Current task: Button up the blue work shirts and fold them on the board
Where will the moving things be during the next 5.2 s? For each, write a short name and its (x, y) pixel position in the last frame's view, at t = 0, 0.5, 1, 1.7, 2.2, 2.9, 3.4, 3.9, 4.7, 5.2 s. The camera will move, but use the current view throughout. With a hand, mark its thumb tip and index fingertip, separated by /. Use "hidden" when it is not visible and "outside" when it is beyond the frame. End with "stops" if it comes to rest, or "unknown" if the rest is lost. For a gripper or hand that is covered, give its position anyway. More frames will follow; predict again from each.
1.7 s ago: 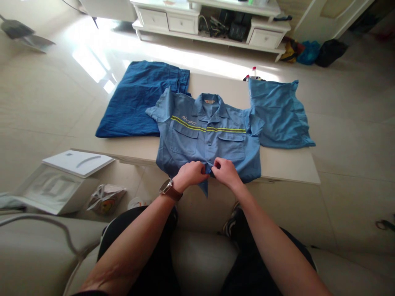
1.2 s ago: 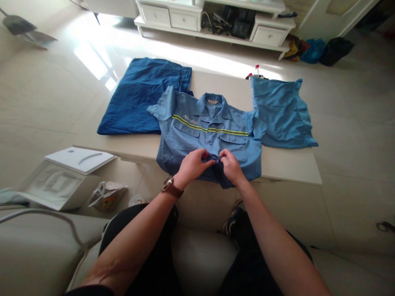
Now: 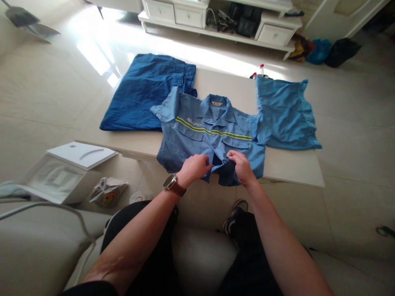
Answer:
light blue work shirt with yellow stripes: (213, 143) (213, 150) (214, 154) (215, 159) (217, 163) (220, 167) (218, 165) (216, 174) (239, 220) (229, 108)
left hand: (211, 167)/(208, 168) (208, 160)/(208, 157) (204, 160)/(208, 158) (213, 163)/(209, 162) (216, 162)/(212, 157) (213, 163)/(219, 165) (198, 151)/(199, 140) (178, 154)/(180, 151) (140, 141)/(147, 148) (196, 54)/(193, 44)
right hand: (229, 157)/(232, 161) (216, 167)/(234, 166) (236, 153)/(235, 156) (233, 164)/(227, 159) (222, 167)/(225, 159) (242, 149)/(241, 152) (240, 154)/(239, 156) (268, 166)/(266, 166) (377, 196)/(358, 199) (308, 75)/(310, 71)

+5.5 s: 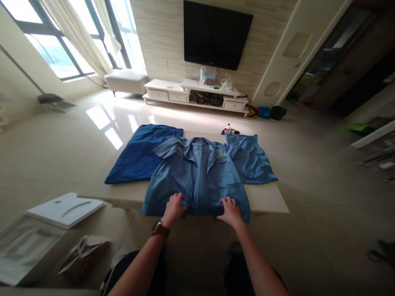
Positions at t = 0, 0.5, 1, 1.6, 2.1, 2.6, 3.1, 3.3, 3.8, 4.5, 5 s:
left hand: (185, 206)/(184, 201) (189, 213)/(188, 216) (183, 208)/(180, 211) (199, 194)/(193, 196) (208, 193)/(203, 193) (209, 195)/(204, 194) stops
right hand: (220, 217)/(220, 204) (218, 225)/(209, 216) (219, 219)/(213, 213) (213, 195)/(216, 193) (212, 192)/(213, 192) (210, 195)/(209, 195) (208, 195)/(209, 196) (208, 195)/(210, 197) (209, 197)/(208, 201) (208, 195)/(210, 198) (208, 195)/(211, 197)

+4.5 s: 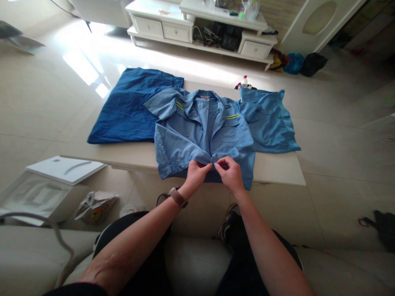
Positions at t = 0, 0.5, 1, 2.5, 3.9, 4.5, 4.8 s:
light blue work shirt with yellow stripes: (206, 134) (205, 135) (205, 134) (204, 135) (203, 142) stops
left hand: (218, 165)/(212, 167) (216, 167)/(212, 165) (215, 167)/(212, 166) (210, 162)/(206, 167) (198, 176)/(201, 176) (198, 173)/(202, 170) (199, 172)/(202, 170)
right hand: (216, 163)/(217, 167) (215, 163)/(218, 166) (216, 164)/(218, 165) (214, 171)/(212, 170) (208, 195)/(205, 196) (209, 181)/(207, 180) (215, 175)/(213, 175)

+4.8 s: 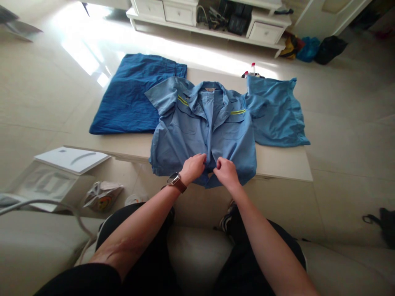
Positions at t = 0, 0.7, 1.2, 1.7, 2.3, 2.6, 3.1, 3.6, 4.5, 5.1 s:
light blue work shirt with yellow stripes: (207, 134) (208, 135) (207, 136) (207, 136) (208, 136) (207, 136) (208, 141) (208, 142) (208, 144) (208, 146)
left hand: (202, 165)/(205, 163) (209, 163)/(214, 162) (209, 165)/(213, 163) (213, 160)/(213, 162) (212, 161)/(212, 153) (212, 161)/(214, 155) (209, 177)/(213, 173) (206, 170)/(209, 168) (204, 159)/(204, 160) (210, 159)/(213, 159)
right hand: (218, 169)/(216, 168) (217, 161)/(221, 157) (214, 162)/(218, 157) (215, 161)/(217, 157) (215, 158)/(217, 161) (216, 157)/(219, 159) (216, 164)/(216, 160) (215, 169)/(212, 165) (220, 164)/(219, 161) (217, 164)/(216, 161)

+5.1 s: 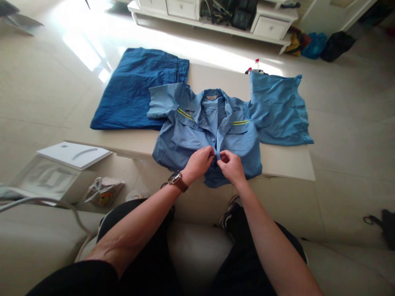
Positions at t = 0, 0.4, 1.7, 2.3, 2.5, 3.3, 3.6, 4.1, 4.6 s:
light blue work shirt with yellow stripes: (210, 143) (210, 143) (210, 144) (210, 147) (211, 148) (213, 152) stops
left hand: (211, 157)/(214, 156) (213, 157)/(216, 157) (214, 162)/(215, 154) (215, 167)/(217, 157) (214, 169)/(217, 160) (210, 165)/(212, 164) (208, 163)/(212, 159) (210, 164)/(214, 161) (212, 160)/(217, 159)
right hand: (218, 161)/(217, 159) (220, 158)/(218, 158) (218, 153)/(221, 158) (216, 156)/(219, 149) (218, 155)/(218, 152) (221, 159)/(223, 154) (219, 158)/(220, 156) stops

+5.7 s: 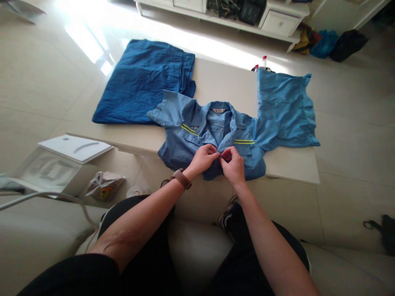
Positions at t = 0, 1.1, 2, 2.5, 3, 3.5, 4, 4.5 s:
left hand: (219, 154)/(216, 155) (222, 153)/(215, 149) (220, 163)/(220, 156) (214, 153)/(215, 145) (219, 145)/(214, 144) (218, 147)/(214, 147) (219, 153)/(220, 153) (215, 154)/(219, 154)
right hand: (220, 157)/(223, 156) (221, 153)/(223, 156) (229, 149)/(235, 149) (231, 154)/(238, 148) (223, 156)/(224, 149) (224, 152)/(227, 149) (223, 154)/(226, 148) (221, 157)/(221, 151)

